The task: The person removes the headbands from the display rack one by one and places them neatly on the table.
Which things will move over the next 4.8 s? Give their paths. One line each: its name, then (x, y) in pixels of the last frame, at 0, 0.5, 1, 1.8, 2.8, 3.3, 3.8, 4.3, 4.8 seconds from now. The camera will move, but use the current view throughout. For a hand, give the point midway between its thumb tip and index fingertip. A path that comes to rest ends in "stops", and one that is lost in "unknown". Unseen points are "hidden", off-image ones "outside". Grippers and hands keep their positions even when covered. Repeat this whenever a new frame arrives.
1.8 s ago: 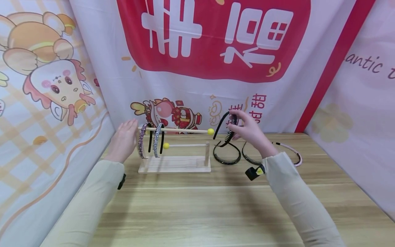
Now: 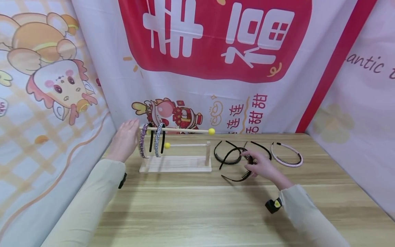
black toothed headband: (239, 165) (239, 177) (237, 184) (239, 186) (234, 187) stops
right hand: (239, 160) (246, 176) (245, 191) (239, 200) (228, 167) (219, 138) (205, 121) (189, 114) (172, 116)

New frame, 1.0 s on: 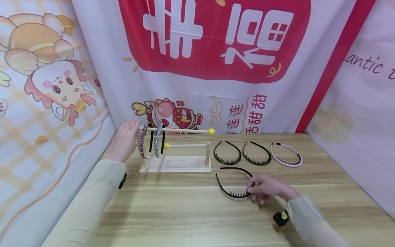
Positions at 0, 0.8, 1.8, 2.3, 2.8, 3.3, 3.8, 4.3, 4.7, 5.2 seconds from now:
right hand: (245, 191) (239, 199) (228, 167) (218, 138) (205, 121) (189, 114) (172, 116) (158, 122) (154, 127) (152, 130)

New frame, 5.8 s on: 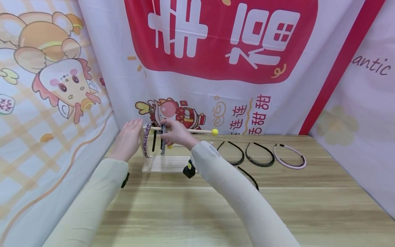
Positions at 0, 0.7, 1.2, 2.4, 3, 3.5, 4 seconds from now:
silver-blue beaded headband: (164, 137) (169, 130) (180, 125) (212, 122) (225, 124) (240, 128) (253, 137)
right hand: (156, 129) (163, 118) (177, 113) (211, 110) (225, 113) (240, 118) (254, 128)

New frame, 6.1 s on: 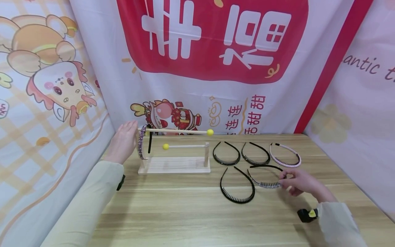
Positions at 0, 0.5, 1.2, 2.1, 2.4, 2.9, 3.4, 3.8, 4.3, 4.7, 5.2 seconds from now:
silver-blue beaded headband: (268, 177) (271, 184) stops
right hand: (275, 180) (276, 193) (274, 196) (264, 168) (254, 152) (235, 133) (217, 122) (200, 119) (177, 120) (162, 123) (146, 129)

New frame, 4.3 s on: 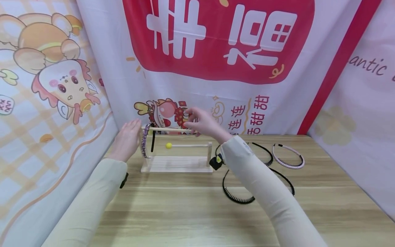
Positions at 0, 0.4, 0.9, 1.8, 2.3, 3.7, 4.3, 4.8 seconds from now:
purple beaded headband: (146, 141) (146, 141) (146, 141) (147, 141) (153, 140) (177, 126) (190, 122) (203, 121)
right hand: (181, 119) (165, 122) (149, 128) (142, 132) (146, 135) (171, 117) (186, 113) (200, 111)

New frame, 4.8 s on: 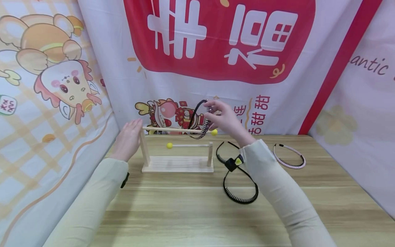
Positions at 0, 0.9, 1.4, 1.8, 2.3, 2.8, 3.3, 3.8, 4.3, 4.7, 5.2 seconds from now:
purple beaded headband: (204, 121) (232, 123) (248, 125) (259, 127) (275, 132) (290, 138) (302, 144) (315, 159) (324, 174) (320, 184) (316, 189)
right hand: (201, 110) (229, 112) (247, 114) (259, 116) (275, 121) (291, 129) (306, 136) (317, 149) (325, 169) (326, 194) (319, 202)

